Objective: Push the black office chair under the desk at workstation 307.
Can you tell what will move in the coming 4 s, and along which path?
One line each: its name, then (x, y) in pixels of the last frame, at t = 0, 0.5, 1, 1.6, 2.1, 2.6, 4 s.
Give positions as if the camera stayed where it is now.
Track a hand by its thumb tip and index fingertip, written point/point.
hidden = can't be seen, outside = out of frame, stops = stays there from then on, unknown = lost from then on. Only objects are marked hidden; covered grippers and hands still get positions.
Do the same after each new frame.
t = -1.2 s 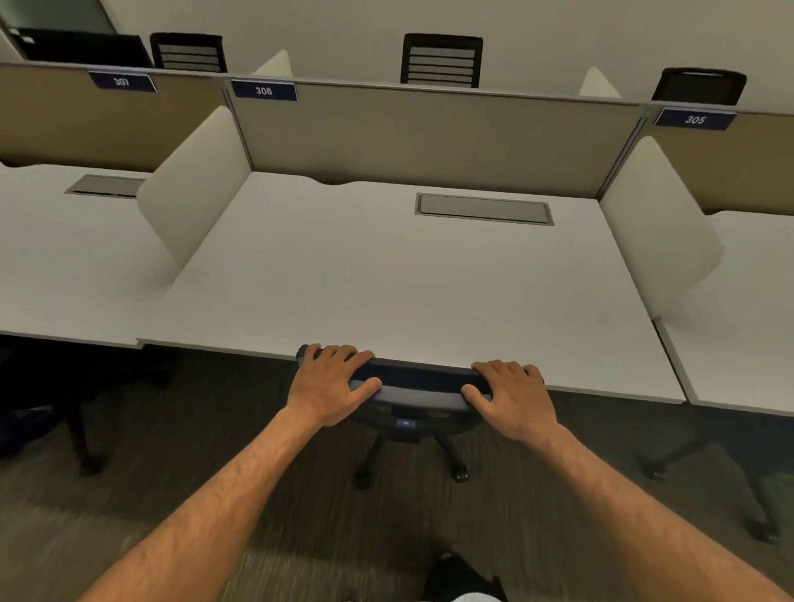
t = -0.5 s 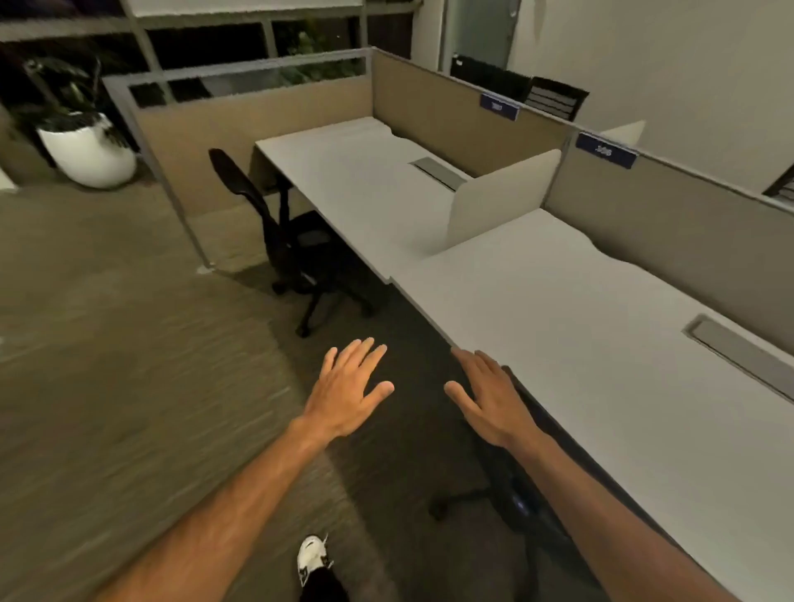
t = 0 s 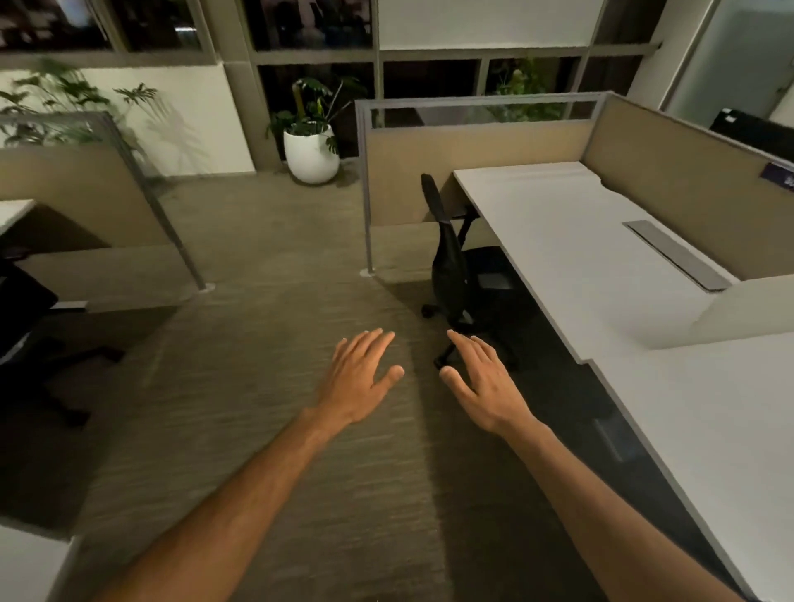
left hand: (400, 367)/(389, 335) (356, 274)/(349, 258) (364, 199)/(357, 192) (388, 162)/(389, 155) (428, 153)/(435, 150) (437, 172)/(448, 173) (433, 184)/(438, 196)
right hand: (445, 367)/(452, 332) (374, 270)/(383, 248) (377, 190)/(383, 178) (391, 166)/(400, 159) (433, 161)/(447, 158) (438, 180)/(455, 181) (441, 203)/(450, 222)

